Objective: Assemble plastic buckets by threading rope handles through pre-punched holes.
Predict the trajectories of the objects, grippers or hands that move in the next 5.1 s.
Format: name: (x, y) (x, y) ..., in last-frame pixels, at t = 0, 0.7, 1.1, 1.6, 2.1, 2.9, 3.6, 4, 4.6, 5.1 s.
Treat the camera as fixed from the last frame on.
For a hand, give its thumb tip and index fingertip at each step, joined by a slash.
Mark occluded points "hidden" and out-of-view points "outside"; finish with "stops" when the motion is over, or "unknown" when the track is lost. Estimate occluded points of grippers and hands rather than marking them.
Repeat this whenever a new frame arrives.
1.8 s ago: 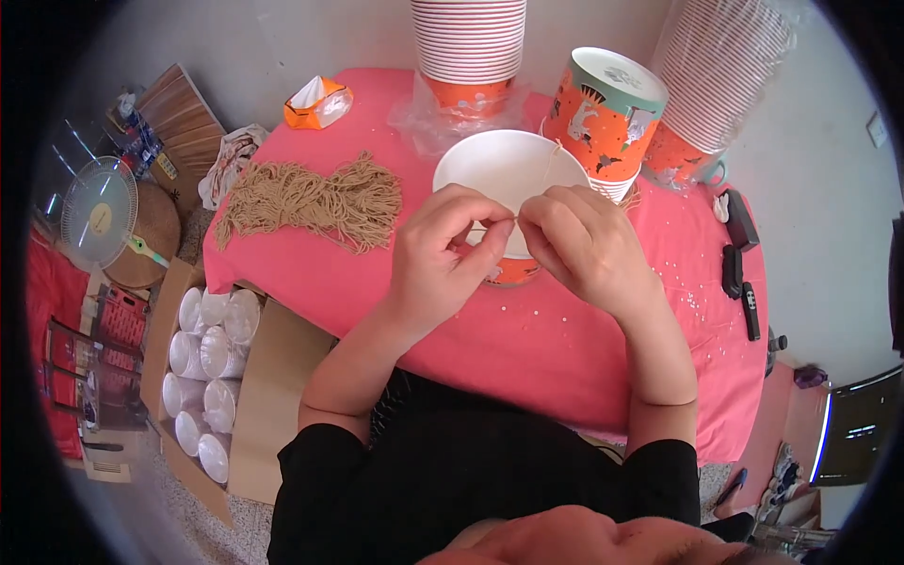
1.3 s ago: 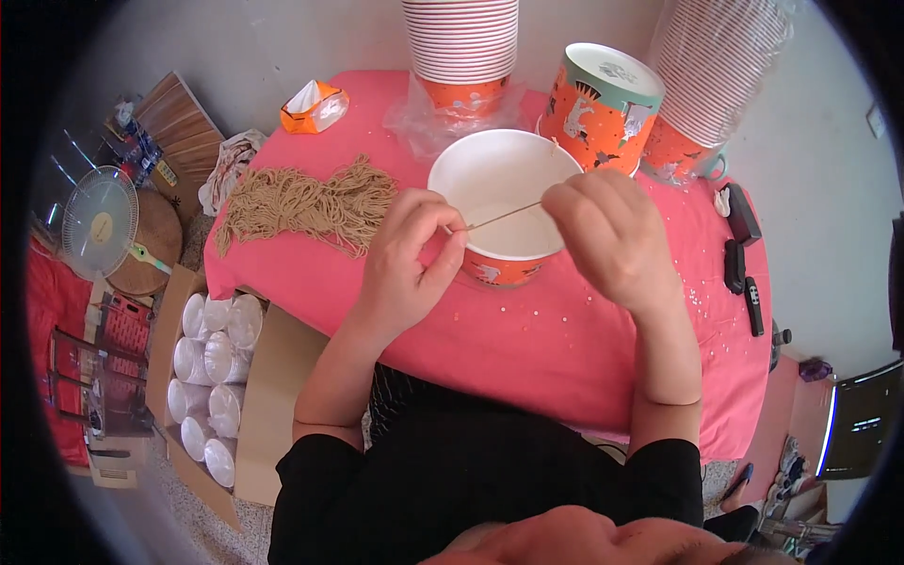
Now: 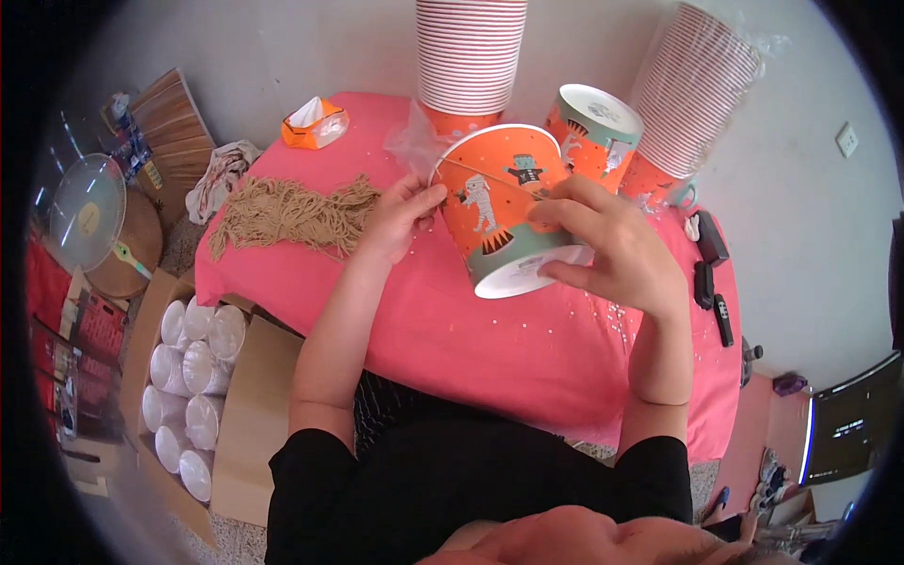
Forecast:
orange printed paper bucket: (508, 208) (615, 96) (590, 144) (582, 144) stops
orange printed paper bucket: hidden hidden hidden hidden hidden hidden hidden (499, 78) (461, 157) (493, 214)
left hand: (442, 190)/(445, 185) (463, 226)/(466, 224) (468, 234)/(469, 234) (472, 240)/(472, 238) (479, 250)/(480, 247) (485, 254)/(483, 250) (472, 240)/(472, 235) (456, 217)/(389, 160) (453, 232)/(420, 186) (409, 191)/(414, 181)
right hand: (554, 251)/(549, 214) (667, 52)/(659, 58) (638, 107)/(632, 119) (642, 86)/(646, 89) outside (502, 0)/(506, 0) outside (588, 128)/(581, 103) (525, 245)/(518, 221) (547, 228)/(546, 217)

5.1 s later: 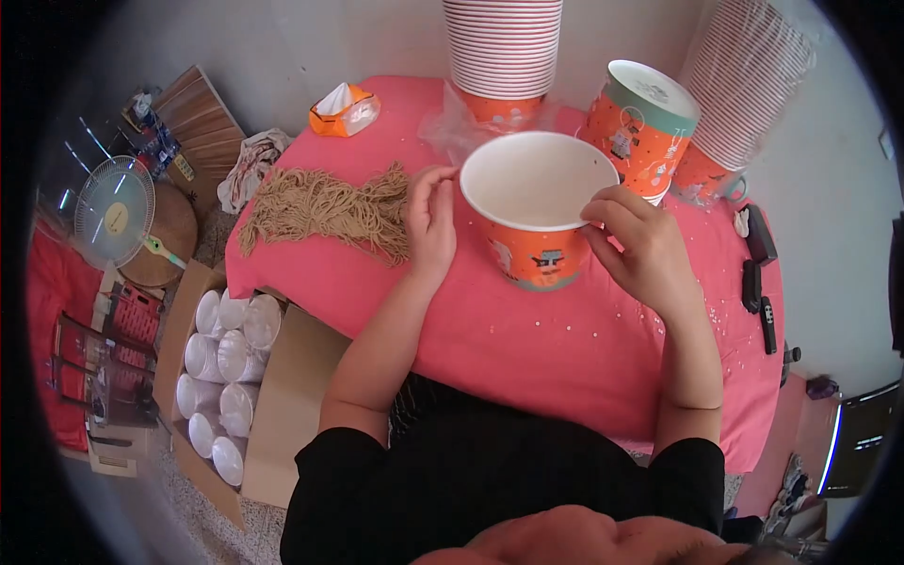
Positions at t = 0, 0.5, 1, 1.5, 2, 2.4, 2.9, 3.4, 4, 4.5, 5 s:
orange printed paper bucket: (537, 209) (568, 238) stops
tan rope handle: hidden hidden hidden (417, 241) (487, 258) (498, 249) (519, 248) (514, 247) stops
left hand: (444, 182)/(450, 171) (393, 220)/(390, 218) (415, 249)/(413, 243) (428, 254)/(427, 252) (491, 260)/(487, 256) (496, 253)/(492, 247) (500, 252)/(497, 249) (505, 257)/(498, 251) (499, 257)/(493, 248) (501, 255)/(495, 251) (506, 258)/(498, 242)
right hand: (597, 229)/(597, 217) (623, 284)/(630, 273) (614, 307)/(609, 277) (592, 303)/(587, 277) (568, 287)/(570, 271) (552, 264)/(553, 255) (542, 251)/(537, 243) (530, 248)/(523, 243) stops

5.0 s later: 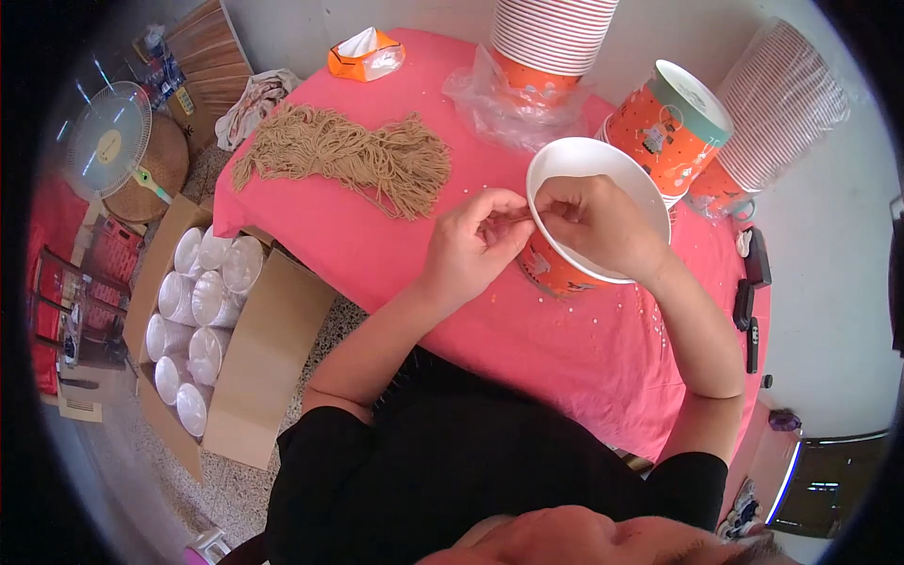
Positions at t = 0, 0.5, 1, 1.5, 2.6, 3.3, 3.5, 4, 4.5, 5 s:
tan rope handle: (535, 210) (531, 215) (542, 210) (553, 196) (553, 238) (554, 217) (553, 216) (538, 205) (550, 232) (540, 219)
left hand: (525, 226)/(520, 208) (511, 222)/(508, 212) (517, 224)/(517, 216) (479, 209)/(478, 199) (483, 227)/(503, 213) (530, 213)/(534, 204) (537, 228)/(541, 221) (521, 205)/(524, 205) (525, 230)/(526, 228) (527, 220)/(530, 219)
right hand: (551, 219)/(546, 215) (572, 221)/(567, 213) (560, 221)/(553, 196) (682, 175)/(668, 175) (615, 243)/(607, 218) (586, 223)/(588, 222) (578, 205)/(580, 199) (564, 222)/(574, 208) (577, 226)/(583, 219) (560, 230)/(568, 222)

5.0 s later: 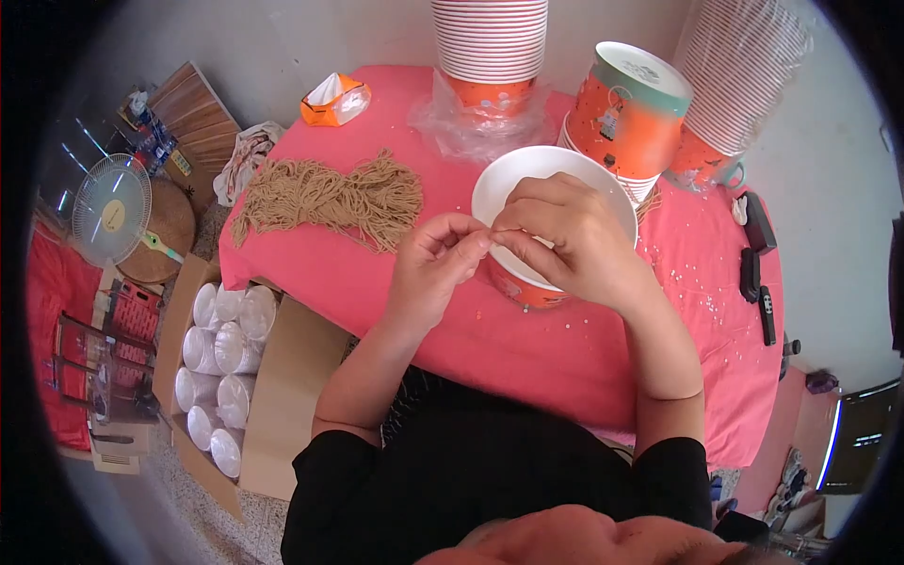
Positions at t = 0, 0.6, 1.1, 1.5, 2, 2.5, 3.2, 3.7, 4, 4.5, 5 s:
tan rope handle: (492, 234) (488, 243) (488, 250) (496, 251) (486, 244) (485, 234) (496, 224) (502, 221) (507, 214) (505, 212) (528, 191)
left hand: (483, 237)/(487, 235) (476, 245)/(488, 241) (492, 256)/(489, 246) (490, 256)/(486, 249) (472, 239)/(476, 236) (470, 242)/(478, 234) (473, 240)/(480, 235) (472, 246)/(478, 241) (493, 224)/(490, 209) (469, 236)/(466, 232) (466, 254)/(465, 232)
right hand: (508, 241)/(515, 233) (504, 245)/(508, 236) (502, 243)/(509, 238) (501, 247)/(513, 253) (501, 252)/(500, 243) (505, 248)/(502, 233) (522, 227)/(526, 210) (531, 219)/(535, 203) (534, 228)/(531, 208) (553, 220)/(550, 192) (595, 179)/(594, 163)

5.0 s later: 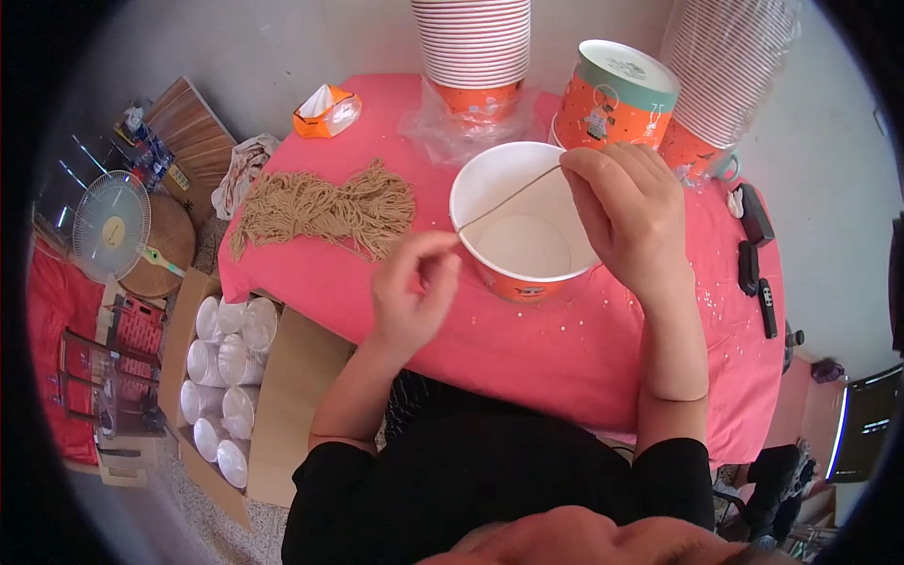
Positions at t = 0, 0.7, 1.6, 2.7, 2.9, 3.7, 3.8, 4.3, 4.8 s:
orange printed paper bucket: (528, 220) (497, 234) (511, 220) (518, 218) (518, 218) (518, 218) (518, 218) (518, 218) (526, 197)
tan rope handle: (514, 195) (617, 148) (625, 158) (601, 183) (586, 173) (518, 216) (512, 201) (512, 221) (517, 174)
left hand: (458, 260)/(456, 238) (448, 179)/(453, 170) (517, 139)/(512, 135) (558, 248)/(581, 231) (502, 217)/(511, 221) (504, 223)/(501, 217) (506, 227)/(503, 221) (480, 253)/(478, 236) (480, 285)/(488, 273)
right hand: (582, 180)/(579, 164) (692, 162)/(685, 140) (682, 189)/(667, 168) (672, 165)/(664, 132) (685, 137)/(675, 112) (525, 232)/(514, 204) (531, 233)/(523, 220) (543, 226)/(544, 220) (540, 269)/(535, 266)

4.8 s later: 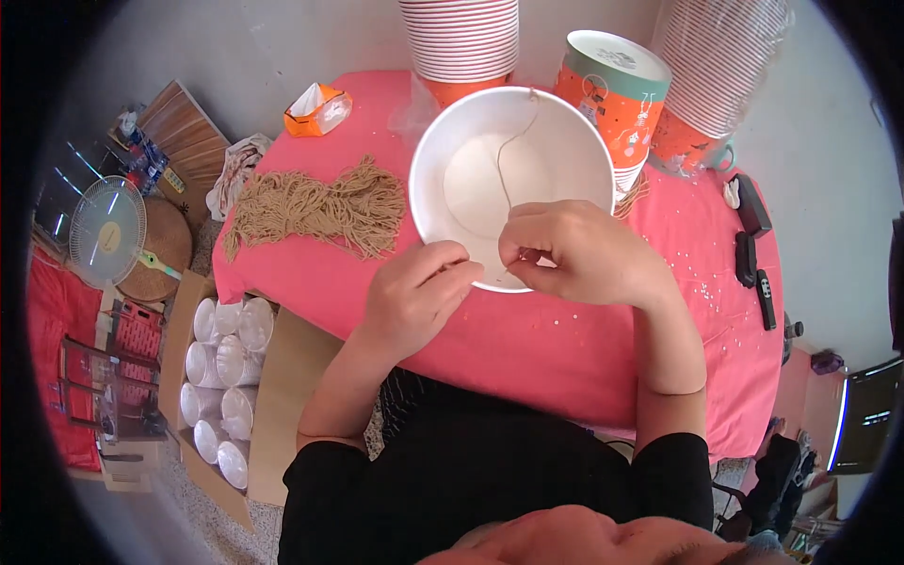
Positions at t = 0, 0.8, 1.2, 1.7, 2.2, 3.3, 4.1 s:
orange printed paper bucket: (510, 189) (524, 192) (522, 198) (530, 194) (531, 202) (528, 204) (518, 205)
tan rope handle: (501, 167) (548, 178) (542, 190) (547, 184) (462, 230) (477, 250) (474, 231)
left hand: (468, 281)/(475, 268) (466, 282)/(477, 269) (466, 267)/(472, 250) (489, 264)/(479, 251) (395, 216)/(398, 211) (446, 234)/(448, 223) (457, 236)/(461, 225)
right hand: (528, 263)/(523, 260) (520, 277)/(525, 273) (506, 287)/(500, 270) (506, 266)/(500, 247) (531, 240)/(509, 226) (500, 244)/(517, 237) (500, 253)/(524, 242)

